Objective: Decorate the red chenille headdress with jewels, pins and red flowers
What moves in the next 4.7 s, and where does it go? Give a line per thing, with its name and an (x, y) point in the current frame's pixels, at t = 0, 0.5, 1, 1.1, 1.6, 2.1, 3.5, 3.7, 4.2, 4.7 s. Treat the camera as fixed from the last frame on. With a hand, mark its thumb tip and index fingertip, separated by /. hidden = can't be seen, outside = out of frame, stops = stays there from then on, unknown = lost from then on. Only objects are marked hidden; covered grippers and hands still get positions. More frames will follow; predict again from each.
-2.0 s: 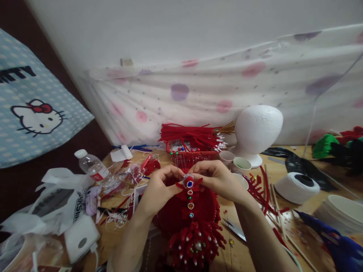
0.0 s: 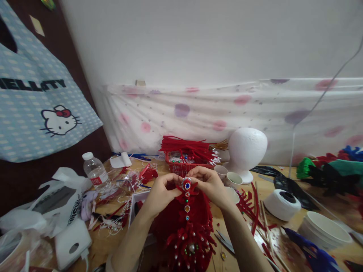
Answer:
left hand: (183, 191)/(187, 184) (183, 191)/(186, 185) (188, 184)/(183, 184) (187, 183)/(184, 183) (185, 182)/(182, 174) (182, 174)/(181, 171) (177, 172)/(182, 178) (186, 198)/(182, 180) (185, 213)/(182, 180) (188, 200)/(187, 182)
right hand: (186, 178)/(188, 179) (184, 180)/(188, 182) (186, 176)/(188, 179) (186, 177)/(188, 179) (185, 176)/(188, 179) (185, 177)/(187, 178) (196, 185)/(200, 181) (198, 184)/(202, 181) (197, 185)/(201, 182) (194, 192)/(195, 186)

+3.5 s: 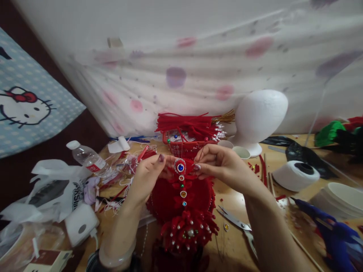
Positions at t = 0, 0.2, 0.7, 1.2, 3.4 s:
blue hot glue gun: (332, 229) (332, 229) (332, 229) (332, 229) outside
left hand: (167, 155)/(177, 160) (181, 184)/(178, 162) (181, 199)/(178, 163) (184, 186)/(183, 165) outside
right hand: (192, 170)/(198, 164) (195, 168)/(201, 163) (193, 169)/(199, 164) (191, 177)/(192, 170) outside/(355, 249)

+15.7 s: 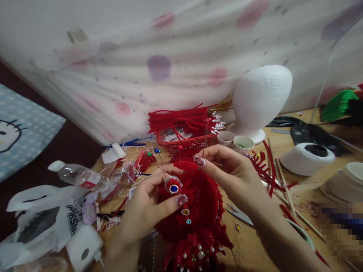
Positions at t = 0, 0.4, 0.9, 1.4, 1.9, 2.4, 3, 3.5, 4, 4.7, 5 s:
red bead-tipped wire pin: (204, 145) (198, 143) (195, 147) (194, 155) (194, 158) (186, 158) (187, 161) stops
red chenille headdress with jewels: (185, 210) (186, 211) (186, 212) (186, 213) (186, 212) (185, 212) (184, 214) stops
left hand: (186, 197)/(184, 178) (186, 197)/(184, 188) (186, 196)/(184, 186) (186, 195)/(186, 182) (186, 194)/(185, 179) (185, 192)/(185, 178) (184, 192)/(184, 177) (185, 192)/(184, 178) (164, 169)/(164, 155) (178, 172)/(179, 165) (178, 172)/(177, 168)
right hand: (197, 159)/(197, 160) (192, 163)/(193, 166) (189, 169)/(191, 173) (187, 176)/(192, 182) (187, 181)/(192, 185) (185, 184)/(187, 183) (184, 188)/(190, 187) (186, 188)/(187, 182) stops

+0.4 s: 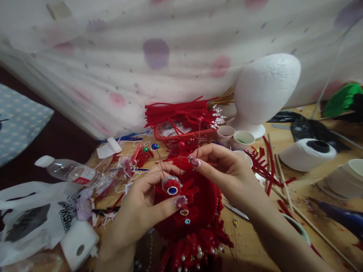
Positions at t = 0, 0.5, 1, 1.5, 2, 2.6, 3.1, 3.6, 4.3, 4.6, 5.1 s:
red bead-tipped wire pin: (199, 138) (195, 142) (195, 152) (194, 155) (185, 155) (186, 158) stops
red chenille headdress with jewels: (185, 211) (184, 211) (184, 213) (184, 212) (184, 212) (183, 214) (183, 216) (182, 219) (183, 219) (183, 217) (184, 215)
left hand: (185, 197)/(182, 187) (185, 196)/(182, 185) (185, 195)/(185, 181) (185, 194)/(184, 177) (184, 192)/(184, 176) (182, 192)/(183, 174) (184, 191)/(182, 175) (161, 167)/(161, 151) (177, 170)/(178, 162) (177, 170)/(175, 165) (177, 169)/(177, 168)
right hand: (192, 160)/(193, 163) (189, 167)/(191, 171) (186, 174)/(191, 180) (187, 180)/(192, 184) (184, 182)/(185, 181) (183, 187)/(189, 185) (185, 187)/(186, 180) (186, 187)/(188, 182) (187, 188)/(187, 182) (186, 190)/(187, 182) (184, 188)/(188, 182)

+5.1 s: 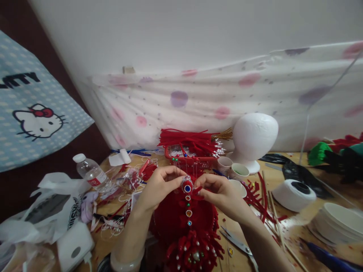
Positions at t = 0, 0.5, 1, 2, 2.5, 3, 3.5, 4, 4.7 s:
left hand: (188, 179)/(187, 179) (187, 178)/(186, 178) (187, 178)/(187, 178) (181, 167)/(186, 177) (191, 216)/(179, 178) (190, 213)/(177, 176) (190, 213)/(177, 176) (191, 213)/(177, 176) (187, 217)/(176, 177)

